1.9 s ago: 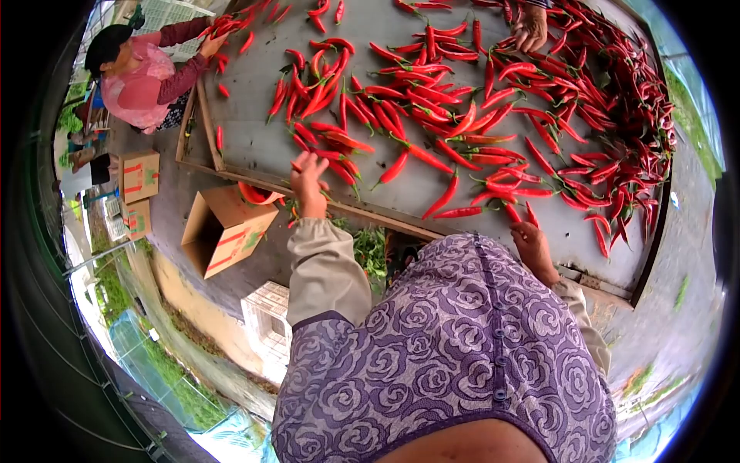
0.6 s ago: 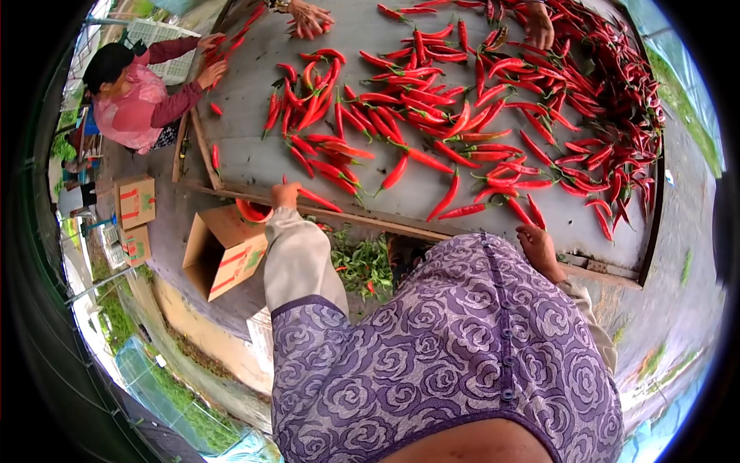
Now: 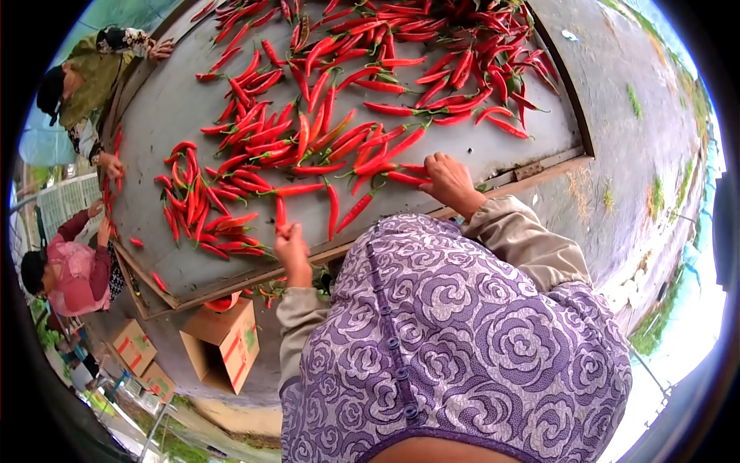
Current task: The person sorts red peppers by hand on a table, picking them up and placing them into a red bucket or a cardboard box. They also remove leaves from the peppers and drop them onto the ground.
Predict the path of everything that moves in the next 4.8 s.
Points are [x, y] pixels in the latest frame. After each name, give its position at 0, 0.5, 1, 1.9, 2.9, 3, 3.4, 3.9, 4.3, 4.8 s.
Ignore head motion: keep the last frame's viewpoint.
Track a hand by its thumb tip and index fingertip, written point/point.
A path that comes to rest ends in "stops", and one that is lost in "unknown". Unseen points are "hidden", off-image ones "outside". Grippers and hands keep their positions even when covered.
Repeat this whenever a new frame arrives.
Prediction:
slender red pepper: [354, 212] [337, 202] hidden hidden hidden hidden hidden hidden hidden hidden
pair of red peppers: [408, 175] [394, 186] hidden hidden hidden hidden hidden hidden hidden hidden
left hand: [297, 226]/[296, 224] [339, 212]/[325, 209] [283, 225]/[281, 225] [306, 236]/[305, 236] [337, 207]/[332, 199] [356, 199]/[351, 179] [387, 199]/[388, 164] [338, 178]/[332, 152] [341, 179]/[336, 154] [286, 192]/[276, 172]
right hand: [423, 186]/[430, 166] [409, 199]/[414, 192] [443, 109]/[441, 98] [386, 82]/[389, 80] [481, 196]/[478, 196] [485, 216]/[483, 212] [434, 183]/[434, 176] [437, 173]/[436, 166] [498, 27]/[521, 13] [452, 76]/[458, 57]

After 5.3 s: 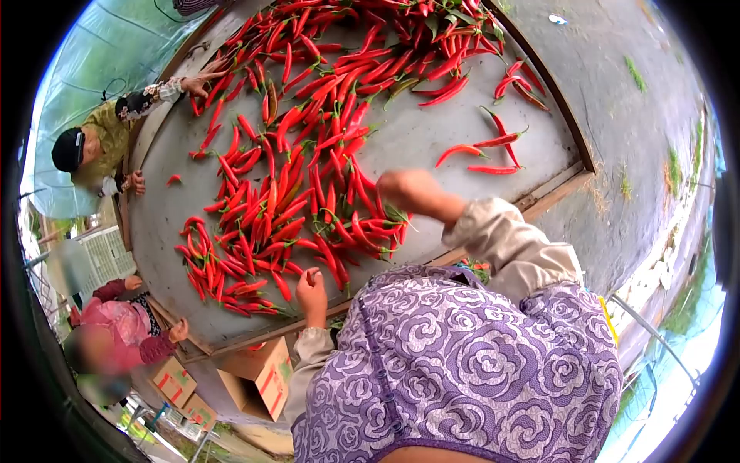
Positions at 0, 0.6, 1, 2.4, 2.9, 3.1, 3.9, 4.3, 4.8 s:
dark green leaf: [395, 214] [395, 214] [384, 206] [326, 241] [455, 228] hidden hidden hidden hidden
heap of red peppers: [277, 214] [277, 214] [277, 214] [277, 214] [277, 214] [277, 214] [283, 190] [255, 204] [190, 238]
left hand: [318, 274]/[316, 270] [310, 268]/[310, 267] [320, 222]/[314, 218] [319, 248]/[314, 245] [296, 251]/[299, 248] [288, 245]/[292, 241] [364, 244]/[366, 219] [293, 259]/[279, 236] [206, 288]/[200, 283]
right hand: [386, 192]/[385, 189] [408, 87]/[406, 83] [389, 213]/[396, 205] [329, 251]/[332, 252] [467, 243]/[470, 238] [513, 279]/[511, 269] [350, 174]/[372, 133] [264, 197]/[279, 155] [208, 258]/[206, 240]

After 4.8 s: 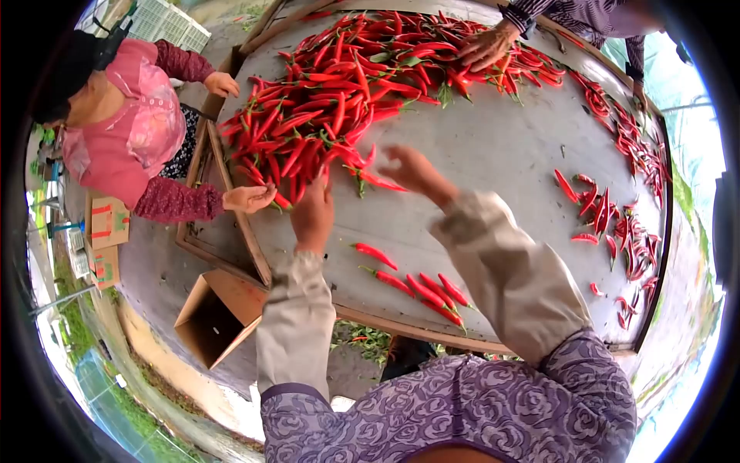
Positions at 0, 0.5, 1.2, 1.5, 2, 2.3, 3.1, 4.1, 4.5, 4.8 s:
curved red pepper: [629, 307] [629, 307] [629, 307] [633, 313] [637, 294] [666, 291] hidden hidden hidden hidden
tapered red pepper: [628, 323] [628, 323] [628, 323] [634, 322] [635, 305] hidden hidden hidden hidden hidden
heap of red peppers: [312, 116] [345, 54] stops
handful of red peppers: hidden hidden hidden hidden hidden hidden hidden [609, 208] [563, 182] [531, 208]
left hand: [331, 194]/[330, 182] [390, 254]/[397, 245] [428, 282]/[426, 278] [462, 296]/[460, 292] [472, 295]/[467, 292] [470, 295]/[465, 292] [468, 300]/[463, 298] [460, 299]/[456, 298] [466, 304]/[461, 303] [455, 309]/[450, 306]
right hand: [382, 174]/[390, 154] [477, 339]/[476, 337] [600, 312]/[610, 293] [597, 299]/[599, 293] [598, 290]/[599, 288] [630, 274]/[631, 276] [564, 180]/[573, 172] [602, 209]/[603, 206] [555, 187]/[554, 183] [527, 203]/[529, 198]

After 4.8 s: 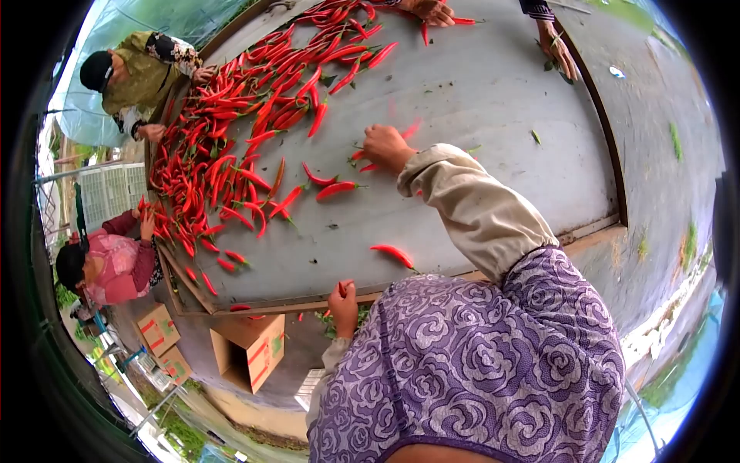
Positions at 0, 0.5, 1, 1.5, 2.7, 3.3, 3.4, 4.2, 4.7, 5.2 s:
handful of red peppers: [363, 157] [434, 164] [438, 179] [427, 153] [255, 315] [250, 302] stops
left hand: [350, 284]/[349, 283] [374, 257]/[373, 244] [382, 248]/[381, 248] [274, 266]/[273, 267] [215, 361]/[217, 348] [238, 321]/[242, 318] [233, 309]/[235, 306] [208, 189]/[211, 188] [224, 139]/[224, 139] [188, 168]/[186, 165]
right hand: [370, 151]/[371, 145] [436, 175]/[437, 159] [430, 194]/[433, 180] [396, 164]/[405, 156] [276, 283]/[280, 280] [341, 269]/[339, 265] [345, 268]/[344, 265] [321, 252]/[343, 253] [314, 250]/[340, 244] [317, 249]/[340, 244]

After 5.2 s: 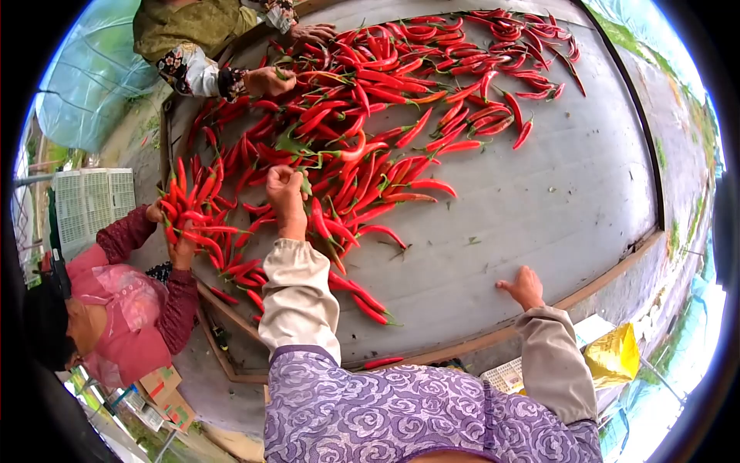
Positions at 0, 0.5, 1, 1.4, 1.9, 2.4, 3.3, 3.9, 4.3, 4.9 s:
hooked orange-red pepper: [351, 150] [351, 150] [351, 150] [306, 185] [408, 369] outside outside [447, 380] [324, 348] [324, 348]
bunch of green leaves: [303, 184] [283, 143] [270, 153] [282, 162] [387, 250] [459, 364] [453, 417] [407, 359] [322, 162] [412, 284]
left hand: [302, 174]/[295, 169] [278, 146]/[273, 136] [262, 149]/[265, 146] [295, 176]/[291, 170] [378, 276]/[366, 279] [462, 381]/[450, 364] [468, 402]/[470, 404] [413, 338]/[406, 338] [322, 169]/[314, 161] [413, 264]/[407, 267]
right hand: [498, 286]/[520, 277] [499, 285]/[521, 277] [498, 286]/[521, 278] [498, 286]/[521, 277] [487, 285]/[504, 272] [450, 377]/[458, 374] [496, 373]/[490, 370] [437, 322]/[448, 293] [458, 330]/[461, 321] [472, 352]/[473, 347]

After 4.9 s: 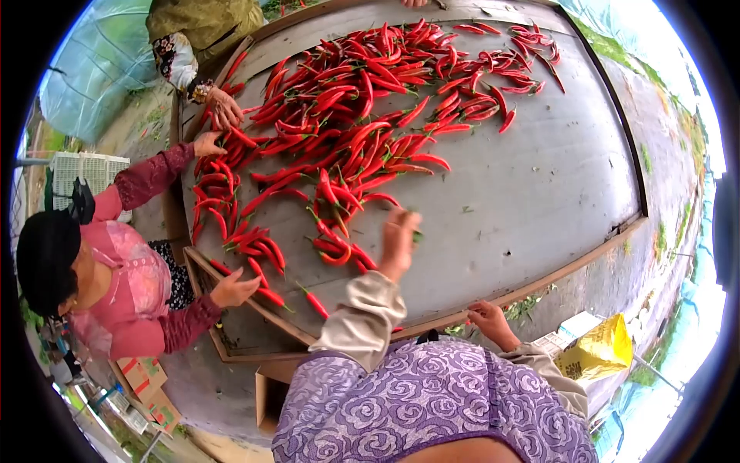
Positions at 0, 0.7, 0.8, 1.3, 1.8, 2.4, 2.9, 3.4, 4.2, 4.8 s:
hooked orange-red pepper: [338, 257] [338, 257] [338, 257] [338, 257] [338, 257] [338, 257] [317, 217] hidden hidden hidden
left hand: [416, 217]/[411, 220] [423, 180]/[425, 145] [406, 169]/[398, 121] [360, 213]/[355, 191] [317, 256]/[318, 231] [278, 289]/[279, 279] [294, 215]/[284, 200] [342, 170]/[344, 159] [353, 162]/[352, 144] [472, 117]/[471, 101]
right hand: [471, 314]/[471, 310] [490, 375]/[489, 374] [487, 372]/[486, 371] [484, 353]/[483, 351] [486, 340]/[484, 337] [483, 335]/[481, 333] [482, 329]/[481, 328] [498, 339]/[498, 334] [524, 231]/[550, 213] [524, 232]/[550, 213]

